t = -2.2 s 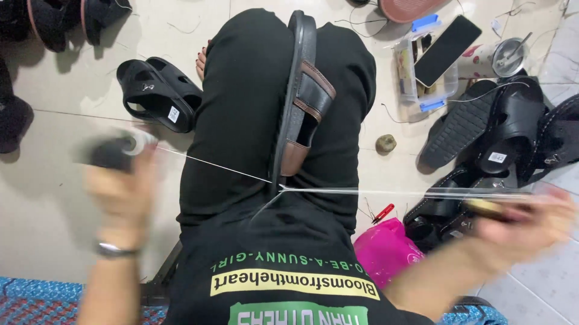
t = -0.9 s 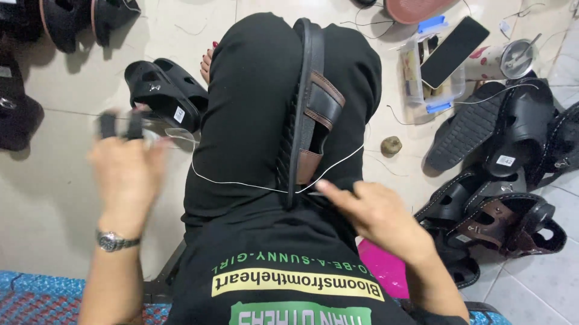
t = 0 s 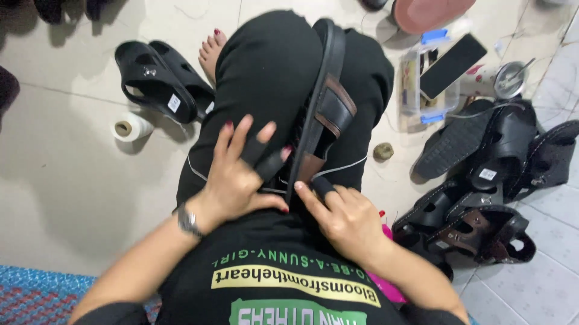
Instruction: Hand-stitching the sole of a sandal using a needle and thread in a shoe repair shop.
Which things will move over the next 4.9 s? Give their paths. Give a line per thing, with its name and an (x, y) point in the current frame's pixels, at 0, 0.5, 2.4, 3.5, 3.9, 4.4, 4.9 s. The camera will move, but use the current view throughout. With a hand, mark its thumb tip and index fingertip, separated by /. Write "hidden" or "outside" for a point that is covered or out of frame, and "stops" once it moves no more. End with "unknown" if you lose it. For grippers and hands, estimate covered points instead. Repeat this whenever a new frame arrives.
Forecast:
black sandal with brown-trimmed straps: (320, 113) (331, 109) (331, 109) (331, 109) (331, 109) (331, 109) (326, 100)
wooden-handled stitching awl: (323, 189) (313, 187) hidden (412, 152) (384, 162) (344, 178) hidden
white stitching thread: (312, 179) (296, 190) (303, 184) (306, 170) (303, 176) stops
left hand: (283, 199)/(283, 157) (288, 205)/(285, 189) (240, 181)/(236, 165) (113, 194)/(119, 181) (47, 135)/(33, 142) (284, 198)/(296, 128) (297, 187)/(303, 136)
right hand: (315, 199)/(303, 180) (317, 194)/(312, 184) (431, 204)/(437, 178) (395, 150)/(397, 139) (349, 192)/(329, 168) (344, 193)/(318, 168) (326, 189)/(308, 172)

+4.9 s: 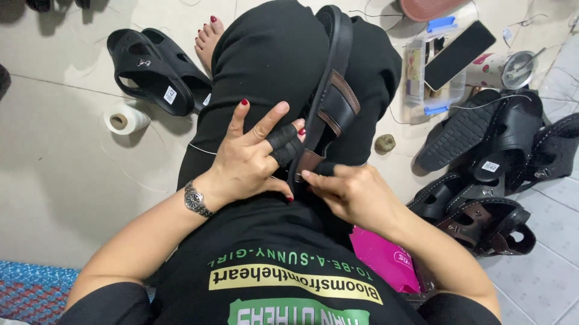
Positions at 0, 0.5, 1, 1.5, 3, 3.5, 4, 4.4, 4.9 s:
black sandal with brown-trimmed straps: (326, 104) (326, 117) (326, 117) (320, 112) (339, 122) (339, 122) (339, 122) (339, 122) (329, 115)
wooden-handled stitching awl: hidden hidden hidden (356, 199) hidden (360, 189) (376, 178) (347, 191) (332, 187)
white stitching thread: (297, 178) (308, 188) (302, 190) (309, 186) (289, 181) (312, 191) (299, 182) (308, 186) (308, 186)
left hand: (295, 190)/(301, 139) (280, 198)/(291, 184) (301, 207)/(286, 185) (306, 209)/(289, 140) (116, 135)/(101, 113) (279, 195)/(284, 192) (235, 202)/(208, 216) (286, 211)/(298, 134) (299, 201)/(310, 138)
right hand: (325, 193)/(306, 176) (331, 192)/(328, 178) (351, 217)/(327, 199) (321, 209)/(328, 199) unknown

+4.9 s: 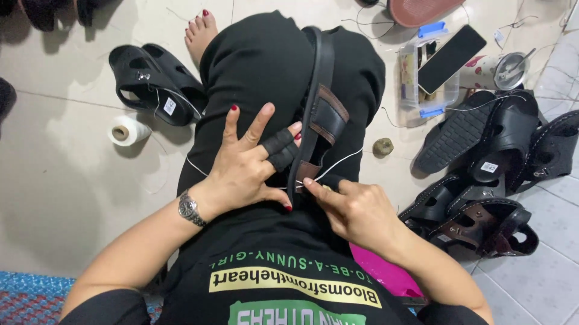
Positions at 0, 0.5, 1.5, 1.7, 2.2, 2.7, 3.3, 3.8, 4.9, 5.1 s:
wooden-handled stitching awl: (324, 187) (331, 189) (345, 193) (339, 202) (320, 202) (529, 216) (364, 167) (342, 190) (315, 177) (311, 175)
left hand: (293, 202)/(300, 140) (265, 208)/(278, 187) (302, 211)/(284, 150) (307, 205)/(284, 172) (290, 211)/(267, 200) (161, 146)/(149, 156) (277, 209)/(251, 219) (258, 200)/(247, 129) (295, 199)/(296, 132) (278, 199)/(268, 189)
right hand: (327, 203)/(307, 178) (318, 192)/(321, 181) (312, 204)/(315, 192) (312, 204)/(314, 200) (343, 196)/(332, 179) (517, 200)/(545, 179) (341, 157)/(341, 162) (336, 200)/(317, 177) (312, 193)/(300, 175) (320, 187)/(319, 172)

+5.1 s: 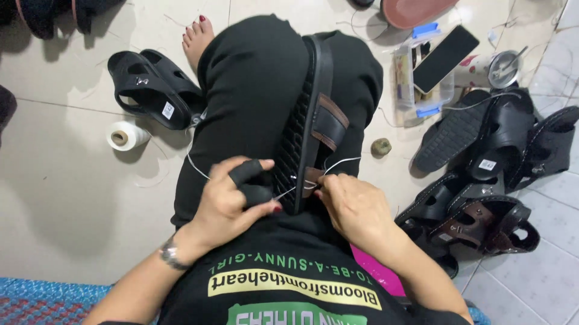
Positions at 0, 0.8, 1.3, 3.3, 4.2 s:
wooden-handled stitching awl: (312, 183) (350, 211) (342, 199) hidden (372, 172)
left hand: (279, 207)/(270, 197) (304, 213)/(288, 162) (310, 225)/(302, 158) (165, 148)/(158, 124) (220, 231)/(213, 235)
right hand: (320, 196)/(320, 181) (384, 238)/(353, 208) (313, 203)/(312, 196) (517, 208)/(541, 194) (353, 173)/(365, 154)

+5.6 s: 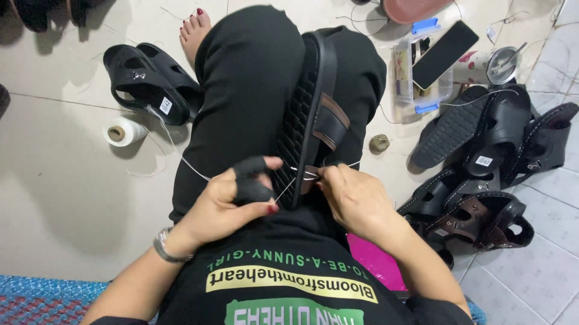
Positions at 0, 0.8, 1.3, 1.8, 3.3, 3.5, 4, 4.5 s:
wooden-handled stitching awl: (312, 173) (366, 215) (342, 202) (506, 209) hidden (346, 203) (340, 177) (346, 159)
white stitching thread: (297, 178) (304, 184) (311, 181) (303, 178) (301, 179) (305, 185) (294, 180) (293, 166)
left hand: (272, 204)/(272, 200) (290, 205)/(275, 159) (303, 208)/(298, 153) (211, 157)/(193, 125) (275, 198)/(261, 183) (280, 212)/(285, 207) (254, 220)/(238, 229) (281, 185)/(285, 136)
right hand: (321, 188)/(320, 176) (352, 224)/(352, 189) (342, 203)/(338, 195) (477, 184)/(482, 183) (385, 193)/(375, 173) (319, 200)/(318, 197) (322, 164)/(323, 170) (324, 148)/(334, 117)

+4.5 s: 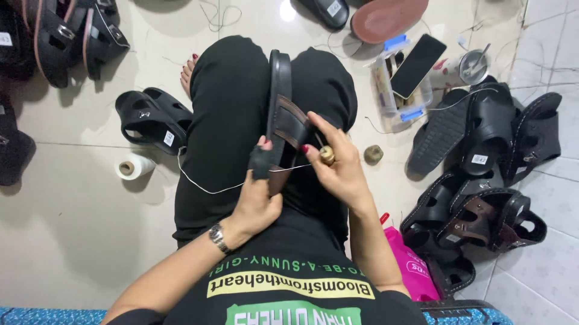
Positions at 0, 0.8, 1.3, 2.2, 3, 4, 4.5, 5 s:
black sandal with brown-trimmed straps: (284, 123) (287, 136) (296, 157) (296, 156) (289, 157) (297, 150) (301, 144) (301, 144)
wooden-handled stitching awl: (327, 154) (314, 166) (320, 197) (296, 195) (343, 216) (344, 193) (315, 206) hidden
white stitching thread: (282, 169) (282, 169) (288, 202) (284, 202) (287, 201) (299, 192) (294, 185) (287, 184)
left hand: (274, 189)/(270, 142) (285, 198)/(295, 171) (204, 179)/(199, 159) (285, 221)/(281, 160) (289, 218)/(275, 190) (303, 220)/(285, 155) (265, 192)/(258, 165) (221, 180)/(222, 156)
right hand: (305, 147)/(308, 118) (295, 172)/(298, 136) (331, 211)/(314, 187) (304, 207)/(294, 191) (350, 230)/(324, 203) (328, 212)/(325, 210) (323, 186)/(313, 175) (405, 180)/(412, 169)

